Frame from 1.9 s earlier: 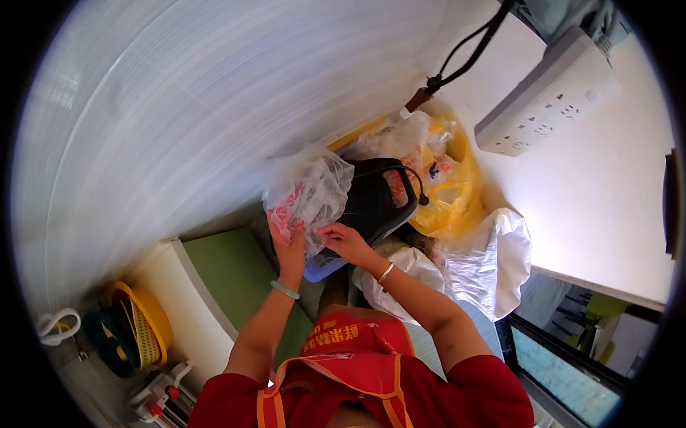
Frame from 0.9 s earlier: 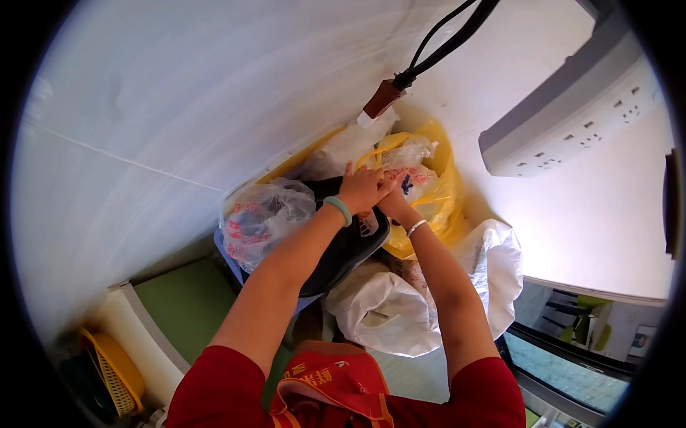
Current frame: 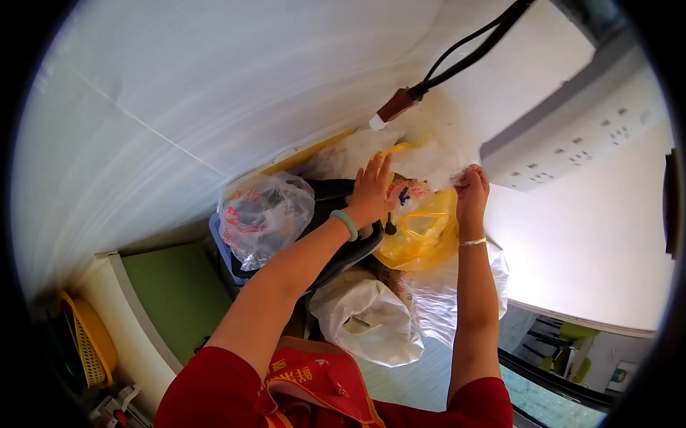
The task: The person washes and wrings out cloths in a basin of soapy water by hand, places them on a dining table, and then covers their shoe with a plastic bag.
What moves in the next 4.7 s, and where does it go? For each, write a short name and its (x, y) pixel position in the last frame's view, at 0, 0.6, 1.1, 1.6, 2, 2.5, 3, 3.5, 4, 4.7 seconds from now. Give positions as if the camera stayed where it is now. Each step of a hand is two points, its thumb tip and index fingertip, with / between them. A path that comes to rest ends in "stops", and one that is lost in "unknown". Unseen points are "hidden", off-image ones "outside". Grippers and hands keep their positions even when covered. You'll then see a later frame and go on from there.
clear plastic bag with red print: (265, 217) (265, 217) (262, 214) (334, 296) (440, 427) outside (532, 391) (570, 350) (587, 319) (601, 298)
plain translucent plastic bag: (434, 148) (353, 220) (267, 271) (356, 427) outside outside (565, 409) (596, 364) (607, 332) (619, 303)
left hand: (395, 193)/(389, 159) (265, 173)/(271, 172) (242, 232)/(224, 215) (307, 374)/(295, 341) outside outside (562, 400)/(575, 389) (594, 345)/(599, 337) (601, 312)/(604, 303) (617, 287)/(616, 285)
right hand: (471, 171)/(471, 168) (490, 194)/(479, 190) (278, 245)/(298, 222) (386, 370)/(394, 362) outside outside (554, 403)/(555, 399) (592, 356)/(593, 352) (607, 328)/(608, 325) (612, 306)/(612, 305)

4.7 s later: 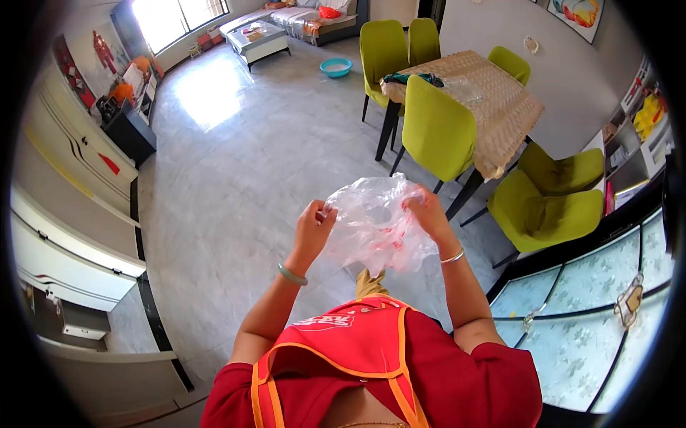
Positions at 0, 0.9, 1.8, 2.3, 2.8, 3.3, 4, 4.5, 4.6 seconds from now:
clear plastic bag with red print: (377, 227) (420, 97) (414, 131) (411, 209) (410, 108) (408, 56) (400, 59) (372, 70) (372, 74)
plain translucent plastic bag: (391, 230) (434, 128) (463, 180) (458, 269) (458, 164) (451, 95) (451, 82) (441, 84) (441, 84)
green covered dining chair: (437, 132) (439, 125) (432, 130) (424, 176) (409, 232) stops
left hand: (335, 210)/(327, 211) (406, 81)/(408, 67) (409, 114)/(413, 111) (404, 191)/(409, 190) (404, 92)/(403, 93) (386, 45)/(385, 47) (382, 52)/(382, 54) (359, 70)/(357, 71) (361, 71)/(359, 73)
right hand: (407, 202)/(404, 196) (435, 92)/(442, 87) (444, 125)/(444, 127) (453, 206)/(453, 201) (452, 97)/(457, 95) (442, 50)/(448, 47) (429, 53)/(432, 52) (382, 66)/(381, 64) (379, 71)/(378, 67)

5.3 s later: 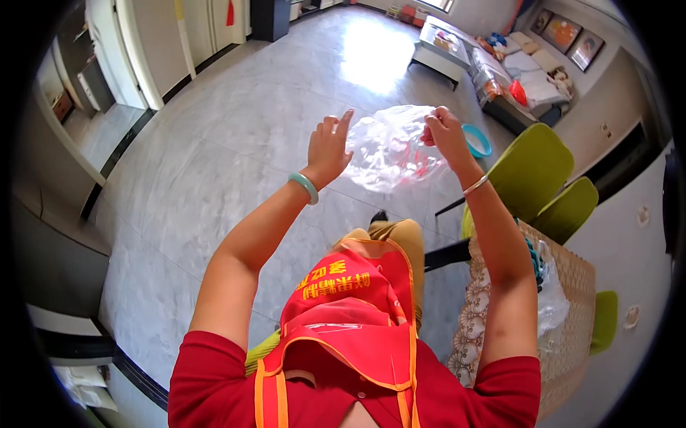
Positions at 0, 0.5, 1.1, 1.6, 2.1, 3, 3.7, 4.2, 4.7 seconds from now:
clear plastic bag with red print: (394, 150) (340, 141) (335, 166) (333, 204) (341, 206) (362, 210) (352, 209) (343, 203) (346, 199)
left hand: (353, 152)/(351, 115) (295, 154)/(300, 160) (313, 178)/(307, 180) (322, 226)/(314, 230) (337, 253)/(333, 248) (358, 216)/(363, 191) (355, 209)/(360, 207) (361, 226)/(361, 219) (351, 199)/(359, 206)
right hand: (428, 116)/(427, 123) (379, 135)/(383, 134) (361, 197)/(366, 201) (365, 226)/(368, 229) (378, 201)/(379, 203) (366, 227)/(364, 233) (362, 242)/(361, 240) (356, 210)/(352, 207) (360, 203)/(361, 203)

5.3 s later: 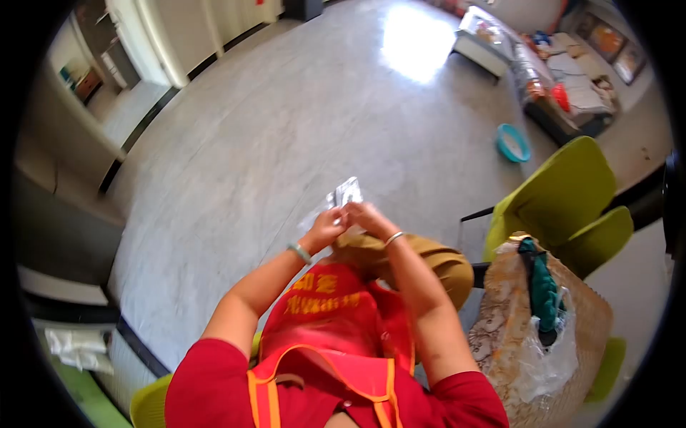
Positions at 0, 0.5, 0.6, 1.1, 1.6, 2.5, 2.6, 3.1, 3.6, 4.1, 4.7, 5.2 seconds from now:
clear plastic bag with red print: (340, 201) (344, 198) (344, 199) (341, 197) (334, 204) (417, 272) (417, 272) (417, 272) hidden hidden hidden hidden
plain translucent plastic bag: (546, 356) (546, 356) (546, 356) (546, 356) (546, 356) (546, 356) (546, 356) (544, 344) (580, 306) (515, 277) (466, 178) (468, 163)
left hand: (347, 226)/(343, 226) (345, 213)/(343, 209) (344, 215)/(343, 211) (350, 219)/(346, 216) (334, 244)/(328, 246) (330, 259)/(331, 256) (347, 259)/(349, 255) (424, 297)/(428, 294) (503, 262)/(498, 222) (437, 294)/(439, 285) (382, 131)/(383, 131) (424, 131)/(426, 137)
right hand: (345, 210)/(340, 215) (349, 212)/(342, 212) (351, 212)/(344, 213) (352, 209)/(355, 210) (357, 201)/(361, 202) (422, 268)/(422, 258) (466, 282)/(466, 271) (569, 325)/(576, 318) (620, 223)/(623, 200) (570, 187)/(577, 180) (535, 191)/(534, 189) (517, 189)/(511, 186)

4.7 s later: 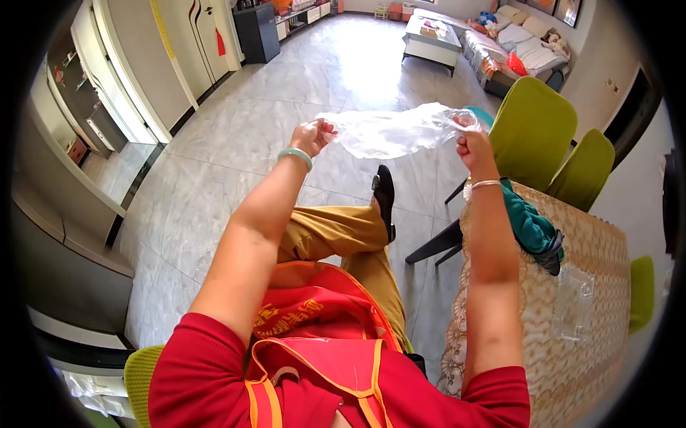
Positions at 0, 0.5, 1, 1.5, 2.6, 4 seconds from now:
plain translucent plastic bag: (394, 131) (401, 123) (396, 172) (413, 152) (386, 166) (362, 177)
left hand: (325, 121)/(327, 121) (359, 113)/(362, 117) (362, 184)/(364, 184) (378, 156)/(380, 132) (366, 175)/(373, 169) (319, 178)/(314, 177)
right hand: (457, 119)/(457, 119) (453, 131)/(449, 133) (423, 164)/(414, 177) (383, 158)/(385, 156) (393, 196)/(394, 192) (360, 229)/(359, 226)

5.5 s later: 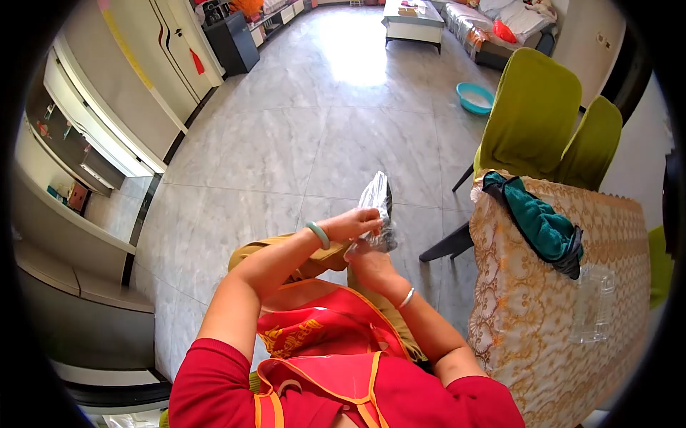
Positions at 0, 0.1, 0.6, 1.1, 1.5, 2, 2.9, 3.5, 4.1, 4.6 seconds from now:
left hand: (380, 226)/(379, 230) (377, 225)/(376, 224) (375, 228)/(378, 221) (369, 225)/(370, 214) (371, 223)/(367, 222) (371, 221)/(375, 209) (367, 205)/(368, 211) (353, 225)/(354, 224) (366, 227)/(369, 221) (360, 224)/(359, 221)
right hand: (352, 261)/(350, 256) (368, 252)/(366, 247) (371, 224)/(372, 219) (374, 217)/(370, 210) (377, 215)/(376, 217) (378, 213)/(375, 215) (373, 213)/(373, 211) (363, 221)/(359, 217) (374, 213)/(368, 219) (374, 214)/(370, 221)

